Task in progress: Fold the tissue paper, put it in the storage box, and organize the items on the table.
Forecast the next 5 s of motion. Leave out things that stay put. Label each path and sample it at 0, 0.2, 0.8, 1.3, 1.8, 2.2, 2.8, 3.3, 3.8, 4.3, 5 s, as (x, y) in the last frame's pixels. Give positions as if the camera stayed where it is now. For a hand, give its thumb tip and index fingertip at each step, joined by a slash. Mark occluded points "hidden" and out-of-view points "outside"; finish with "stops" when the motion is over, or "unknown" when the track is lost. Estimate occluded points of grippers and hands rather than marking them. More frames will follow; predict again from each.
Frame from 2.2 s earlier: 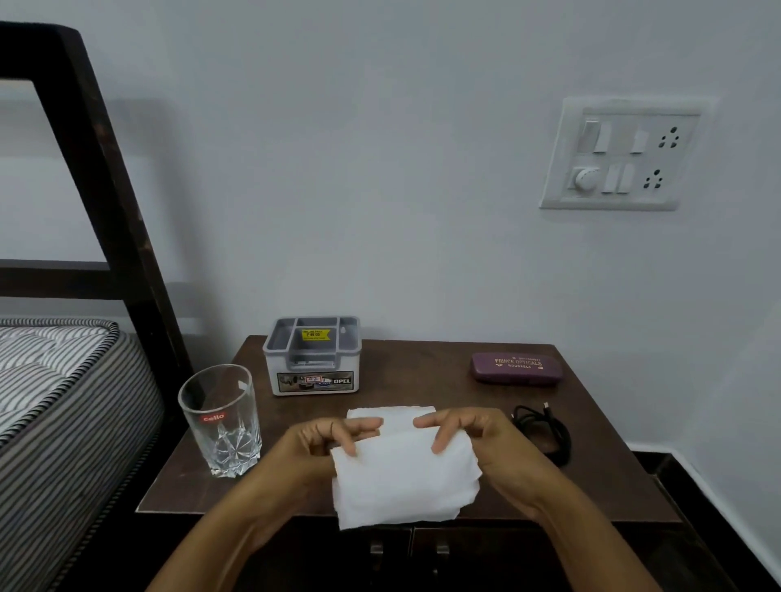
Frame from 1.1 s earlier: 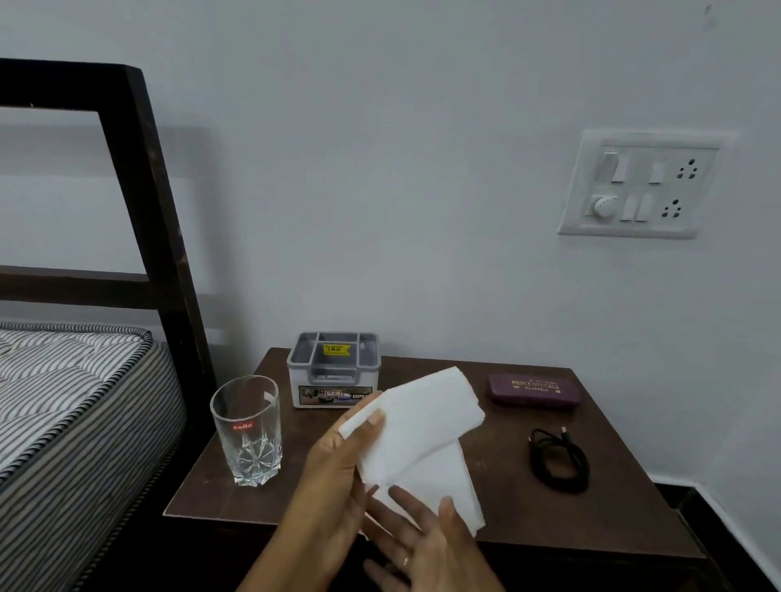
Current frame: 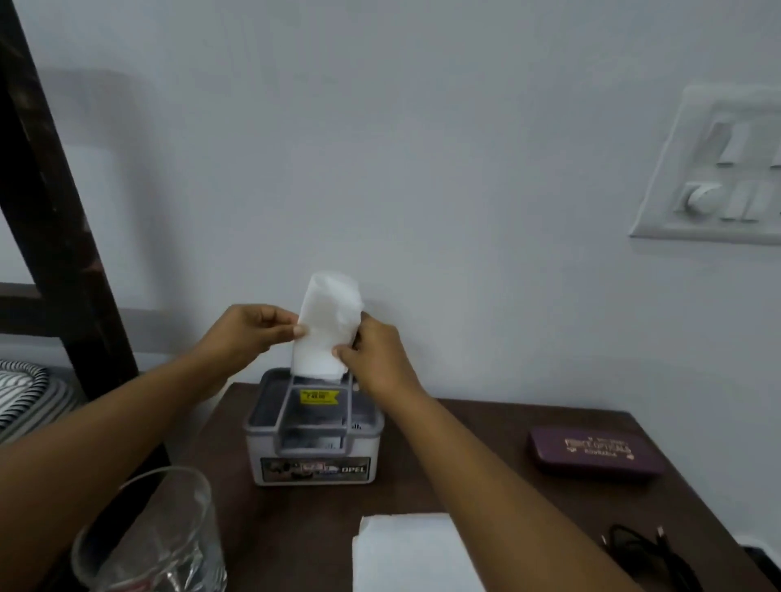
white tissue paper: (327, 327) (331, 340) (314, 362) (316, 371) (325, 355) (327, 360) stops
white tissue paper: (412, 558) (412, 558) (412, 558) (412, 558) (412, 558) (412, 558) (412, 558) outside outside outside outside
left hand: (308, 328)/(307, 328) (314, 340)/(313, 340) (292, 349)/(311, 347) (298, 375)/(312, 371) (318, 367)/(317, 358) (302, 366)/(301, 354) (352, 499)/(353, 518) (412, 525)/(397, 525) outside (384, 553)/(376, 536) (390, 556)/(379, 563)
right hand: (336, 348)/(338, 329) (338, 361)/(342, 343) (342, 360)/(326, 351) (352, 367)/(327, 366) (326, 364)/(333, 350) (339, 352)/(353, 331) outside outside outside/(508, 582) outside outside

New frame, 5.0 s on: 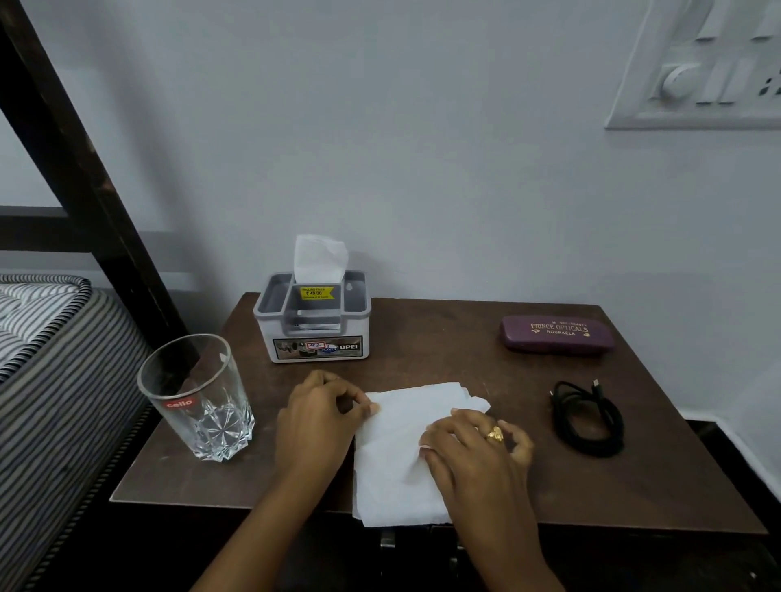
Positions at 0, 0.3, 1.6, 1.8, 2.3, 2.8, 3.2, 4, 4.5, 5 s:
white tissue paper: (408, 452) (408, 451) (422, 442) (420, 433) (414, 384) (424, 452) (426, 441) (416, 424) (443, 454) (396, 292)
left hand: (377, 403)/(367, 406) (384, 403)/(375, 403) (367, 366)/(374, 355) (387, 382)/(373, 344) (378, 325)/(349, 283) (400, 447)/(397, 413) (396, 455)/(392, 425) (364, 383)/(401, 401) (454, 400)/(447, 429) (379, 278)/(379, 295)
right hand: (432, 448)/(421, 442) (430, 447)/(424, 445) (403, 389)/(392, 382) (398, 383)/(399, 372) (519, 332)/(429, 349) (455, 434)/(436, 424) (460, 440)/(447, 419) (479, 433)/(465, 446) (490, 409)/(489, 435) (385, 330)/(385, 300)

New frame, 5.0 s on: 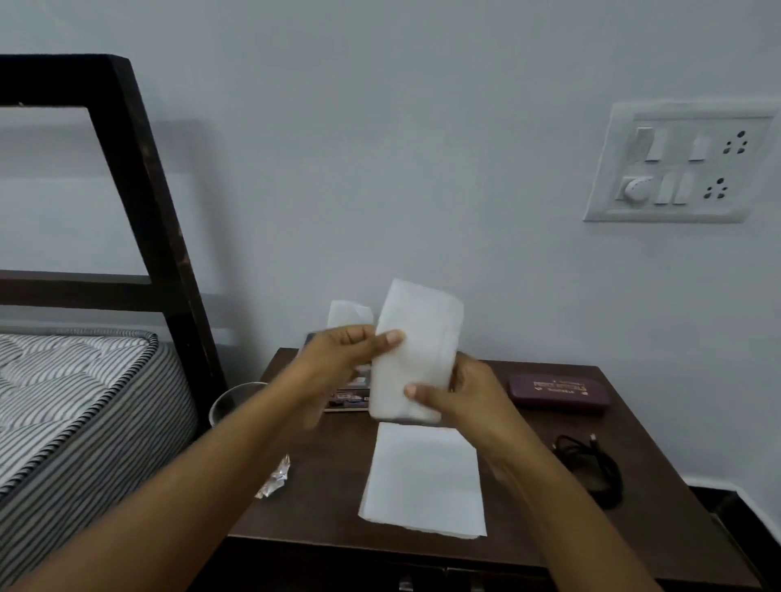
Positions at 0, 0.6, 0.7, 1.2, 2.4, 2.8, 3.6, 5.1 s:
white tissue paper: (416, 352) (342, 320) (340, 324) (342, 333) (353, 332) (351, 337) (353, 340) (357, 345)
white tissue paper: (425, 480) (425, 480) (425, 480) (425, 480) (425, 480) (425, 480) (425, 480) (443, 465)
left hand: (406, 342)/(404, 355) (329, 311)/(329, 312) (328, 314)/(327, 315) (333, 332)/(324, 335) (344, 330)/(336, 333) (343, 333)/(332, 336) (341, 329)/(331, 324) (436, 449)/(434, 446)
right hand: (409, 383)/(409, 358) (347, 344)/(354, 333) (344, 348)/(350, 330) (348, 342)/(355, 308) (359, 330)/(368, 307) (352, 335)/(363, 311) (354, 331)/(376, 317) (482, 466)/(464, 457)

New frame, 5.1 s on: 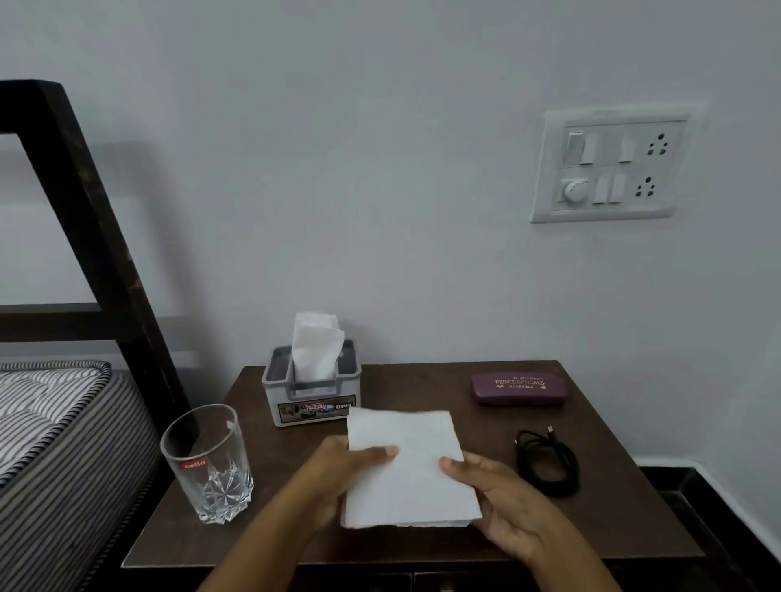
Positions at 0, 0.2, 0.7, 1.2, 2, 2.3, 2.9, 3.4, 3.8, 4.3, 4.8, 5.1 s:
white tissue paper: (409, 470) (413, 491) (418, 502) (427, 520) (318, 317) (311, 340) (312, 356) (316, 359) (314, 362) (316, 364) (323, 361) (323, 361)
left hand: (397, 455)/(396, 452) (381, 476)/(389, 470) (372, 482)/(386, 481) (372, 447)/(401, 485) (306, 311)/(304, 315) (297, 332)/(292, 334) (298, 352)/(294, 354) (307, 339)/(292, 349) (303, 355)/(285, 360) (306, 362)/(297, 364) (273, 369)/(285, 371) (285, 369)/(295, 372)
right hand: (441, 467)/(425, 460) (448, 483)/(437, 471) (463, 491)/(441, 488) (474, 493)/(462, 497) (323, 346)/(329, 319) (310, 365)/(320, 340) (310, 377)/(315, 348) (317, 370)/(332, 355) (319, 374)/(327, 358) (316, 355)/(321, 337) (354, 371)/(363, 354) (356, 379)/(365, 362)

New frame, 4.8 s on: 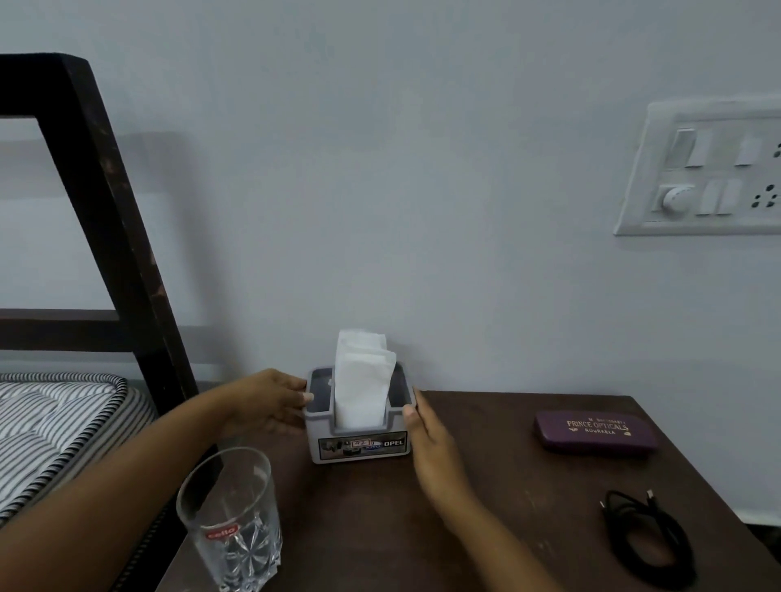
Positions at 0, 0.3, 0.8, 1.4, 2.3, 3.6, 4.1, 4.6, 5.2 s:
clear drinking glass: (232, 521) (232, 521) (232, 521) (323, 501) (371, 482) (371, 482) (371, 482) (371, 482) (367, 490)
purple eyeglass case: (596, 432) (596, 432) (596, 432) (596, 432) (596, 432) (516, 420) stops
coiled black cable: (648, 538) (648, 538) (648, 538) (648, 538) (648, 538) (648, 538) (612, 540) (534, 523) (541, 528)
left hand: (309, 398)/(322, 399) (322, 397)/(332, 399) outside/(199, 497) (347, 555)/(312, 472) (481, 490)/(413, 442) (475, 400)/(457, 396) (577, 543)/(555, 469) (525, 545)/(508, 472) (402, 534)/(356, 472)
right hand: (404, 404)/(412, 383) (407, 415)/(414, 392) outside/(292, 505) (331, 569)/(333, 504) (657, 450)/(664, 431) (548, 413)/(557, 405) (614, 549)/(607, 505) (551, 508)/(540, 475) (378, 530)/(414, 460)

